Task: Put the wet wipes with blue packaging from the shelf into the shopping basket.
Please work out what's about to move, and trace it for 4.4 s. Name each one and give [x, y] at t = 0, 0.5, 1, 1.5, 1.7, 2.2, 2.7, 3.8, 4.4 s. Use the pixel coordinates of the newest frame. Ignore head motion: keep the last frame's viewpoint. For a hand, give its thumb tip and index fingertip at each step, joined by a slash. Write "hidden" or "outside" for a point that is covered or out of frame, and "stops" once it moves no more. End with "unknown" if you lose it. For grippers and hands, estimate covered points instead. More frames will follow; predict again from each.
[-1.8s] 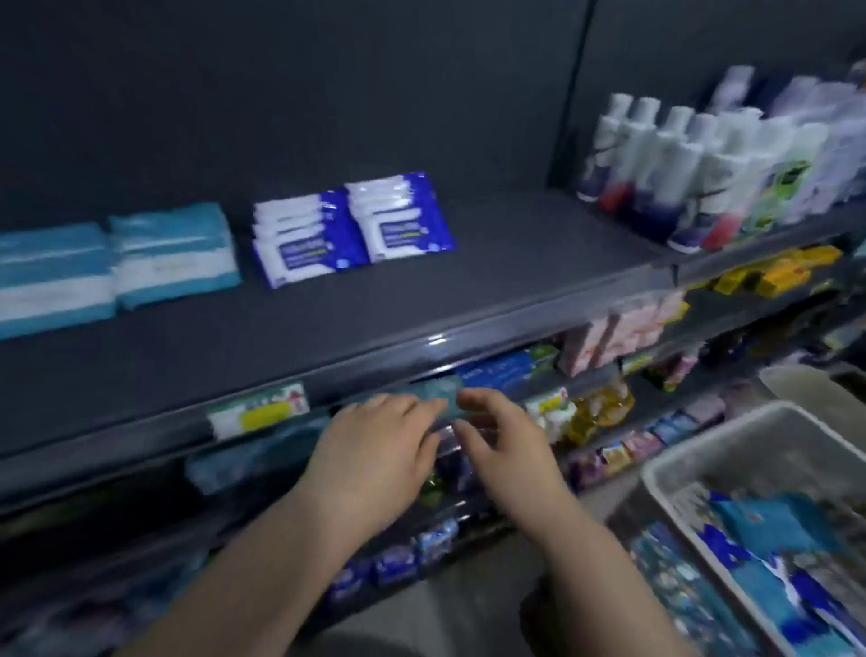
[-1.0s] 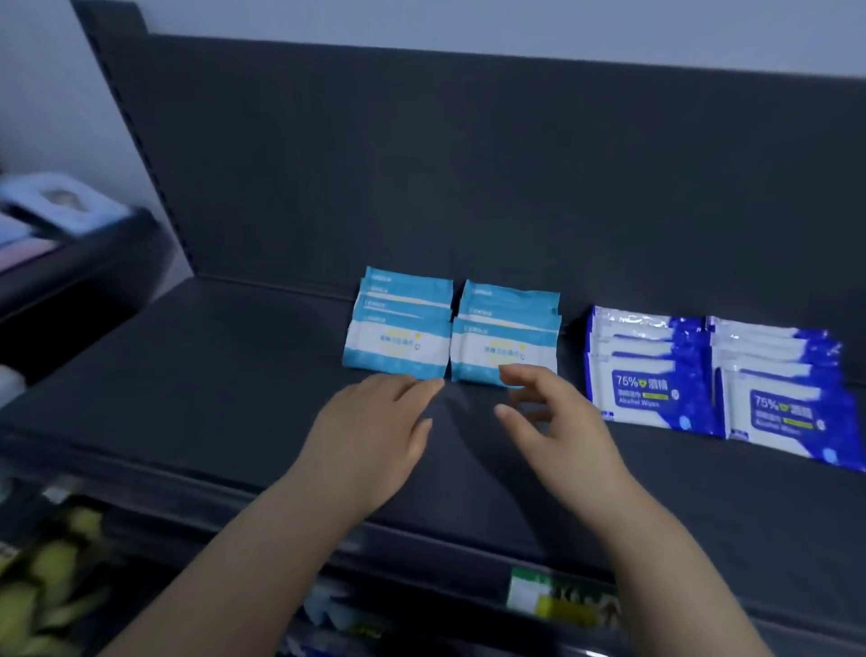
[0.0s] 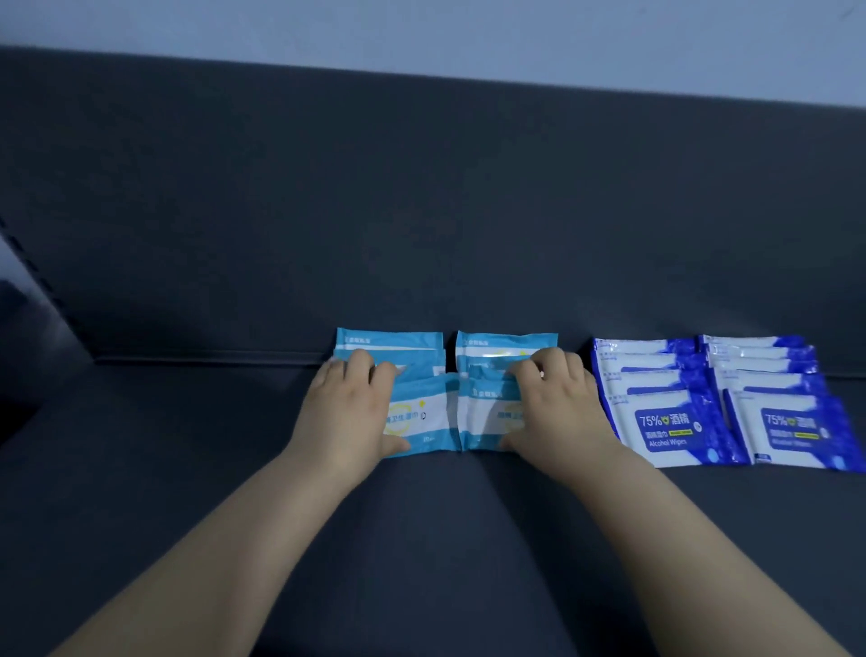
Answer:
teal wet wipe packs: [402, 410] [381, 394] [639, 543] hidden hidden outside outside outside hidden
teal wet wipe packs: [498, 408] [527, 433] [815, 654] hidden hidden hidden hidden hidden hidden
left hand: [400, 471]/[378, 391] [365, 388]/[375, 372] [629, 527]/[642, 504] unknown
right hand: [503, 428]/[513, 366] [519, 389]/[511, 408] [857, 619]/[812, 621] unknown

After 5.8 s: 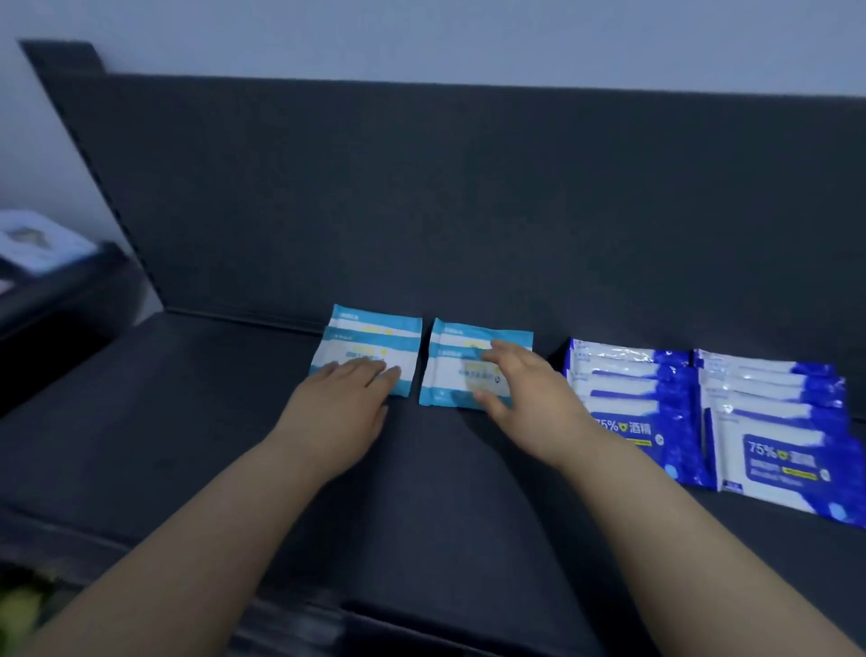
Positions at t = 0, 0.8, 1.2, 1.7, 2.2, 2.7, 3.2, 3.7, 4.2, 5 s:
teal wet wipe packs: [369, 347] [356, 362] [335, 395] [313, 371] [505, 599] hidden hidden hidden hidden hidden
teal wet wipe packs: [474, 363] [438, 402] [439, 410] [413, 411] outside hidden hidden hidden hidden hidden
left hand: [365, 432]/[376, 385] [371, 374]/[377, 328] [357, 391]/[362, 336] [343, 355]/[328, 332] [520, 521]/[525, 489] unknown
right hand: [473, 385]/[479, 343] [406, 417]/[435, 354] [401, 417]/[463, 355] [409, 386]/[420, 383] outside/[731, 656] unknown

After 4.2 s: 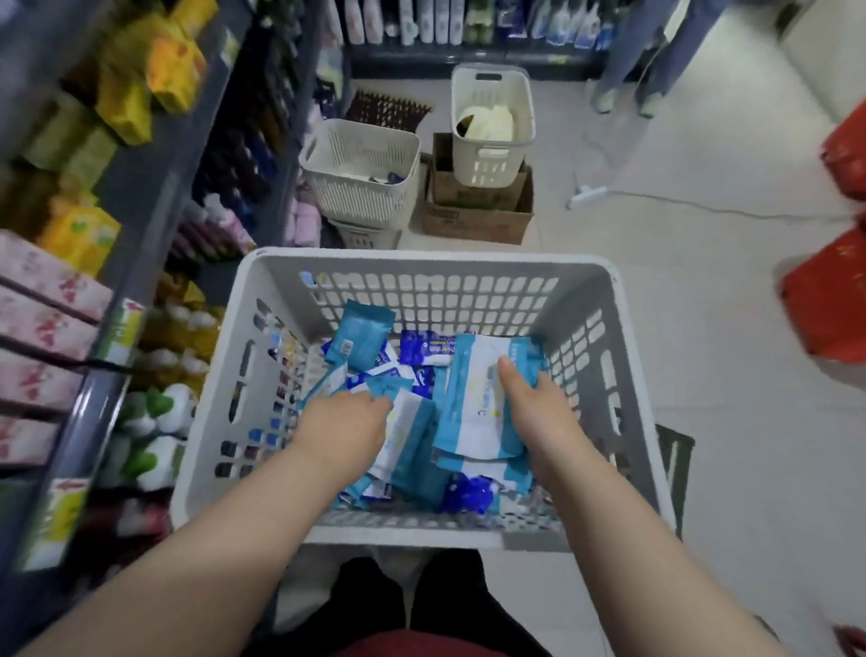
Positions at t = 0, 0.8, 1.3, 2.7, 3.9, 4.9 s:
teal wet wipe packs: [484, 401] [480, 376] hidden hidden hidden hidden
left hand: [377, 410]/[383, 397] [361, 410]/[360, 383] outside unknown
right hand: [496, 343]/[510, 361] [405, 402]/[404, 377] outside unknown

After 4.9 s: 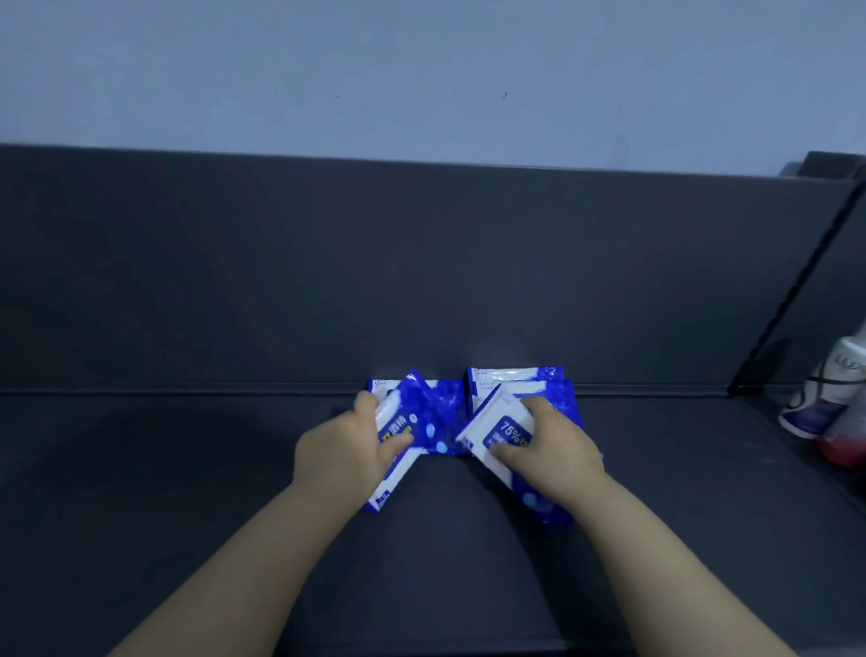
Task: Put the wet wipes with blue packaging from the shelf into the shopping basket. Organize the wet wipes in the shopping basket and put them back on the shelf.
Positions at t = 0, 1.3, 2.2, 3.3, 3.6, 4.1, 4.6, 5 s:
dark blue alcohol wipe packs: [399, 436] outside outside outside stops
dark blue alcohol wipe packs: [514, 450] outside hidden outside outside hidden hidden hidden
dark blue alcohol wipe packs: [436, 402] [436, 402] [436, 402] [436, 402] [436, 402] [436, 402] [436, 402] [425, 418]
dark blue alcohol wipe packs: [525, 383] [525, 383] [525, 383] [525, 383] [525, 383] [525, 383] [525, 383] [516, 417]
left hand: [410, 421]/[371, 404] outside outside outside outside outside [450, 468]/[465, 411] [434, 442]/[425, 385]

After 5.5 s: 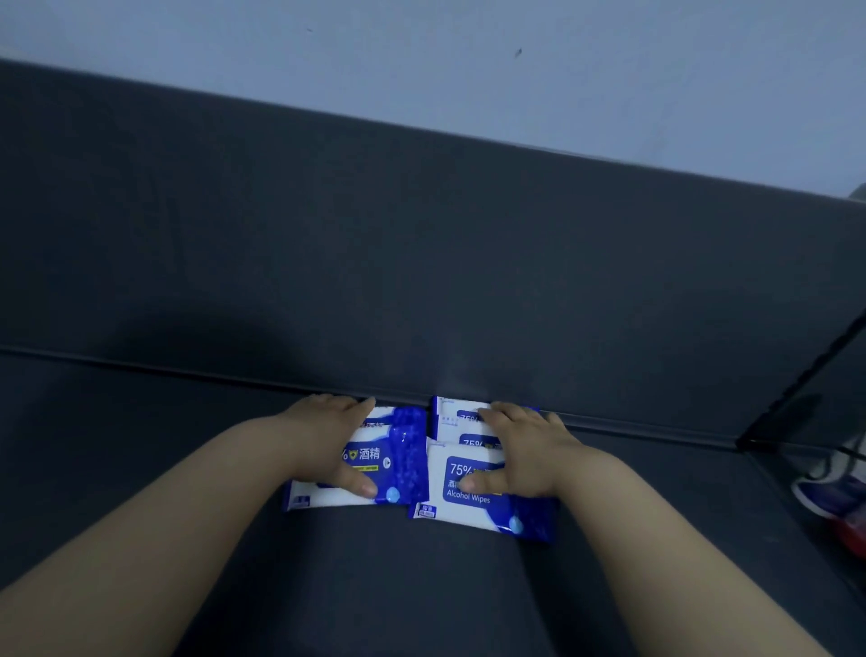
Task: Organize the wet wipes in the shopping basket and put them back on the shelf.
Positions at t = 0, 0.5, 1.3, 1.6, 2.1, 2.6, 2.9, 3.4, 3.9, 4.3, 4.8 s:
dark blue alcohol wipe packs: [359, 461] [363, 453] [500, 535] outside outside outside outside outside stops
dark blue alcohol wipe packs: [480, 474] [498, 489] outside outside hidden hidden hidden hidden hidden outside outside
left hand: [376, 492]/[372, 391] [381, 454]/[349, 411] [496, 528]/[513, 522] outside unknown
right hand: [458, 485]/[479, 406] [460, 471]/[506, 438] outside/[674, 652] unknown

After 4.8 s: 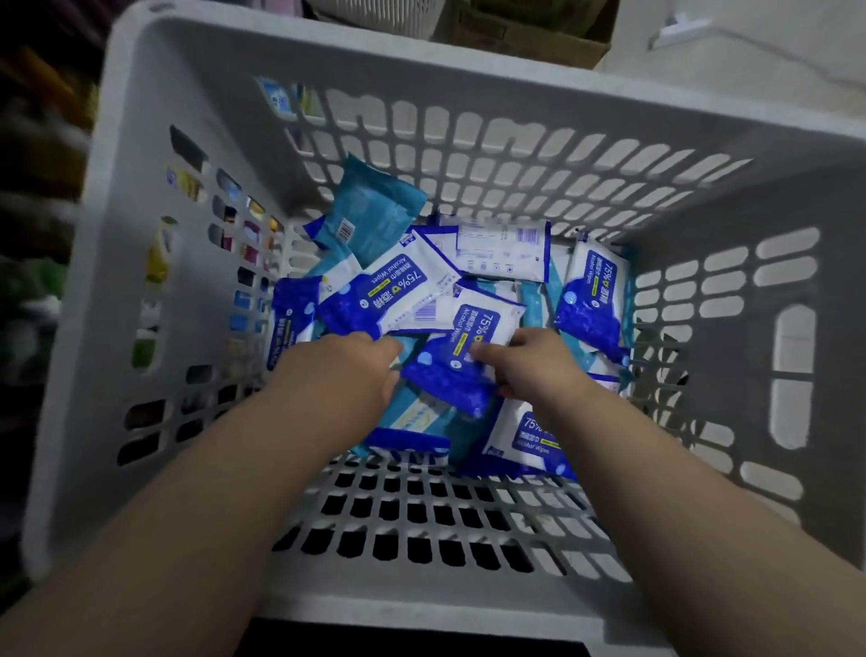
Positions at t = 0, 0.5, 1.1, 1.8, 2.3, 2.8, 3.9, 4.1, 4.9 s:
dark blue alcohol wipe packs: [390, 286] [390, 286] [390, 286] [357, 330] [362, 351] hidden hidden hidden [399, 314]
dark blue alcohol wipe packs: [463, 350] [330, 245] stops
teal wet wipe pack with barcode: [368, 210] [368, 210] [531, 217] [618, 346] stops
teal and white wet wipe pack: hidden hidden hidden [318, 307] [318, 307] [322, 315] [542, 302] stops
teal wet wipe packs: [393, 374] [393, 374] [393, 374] [393, 374] hidden hidden [377, 352] [419, 341] [586, 348]
left hand: [398, 354]/[401, 327] [322, 358]/[342, 339] [337, 372]/[342, 344] [338, 362]/[341, 332] [339, 370]/[338, 337] [362, 377]/[359, 350] [335, 374]/[349, 344] [317, 390]/[364, 336] [293, 409]/[305, 390]
right hand: [471, 348]/[492, 353] [448, 249]/[444, 248] [549, 228]/[540, 250] [355, 291]/[354, 284] [343, 301]/[348, 286] [336, 292]/[322, 289] [383, 339]/[429, 291] [426, 334]/[443, 312] [380, 382]/[387, 371]

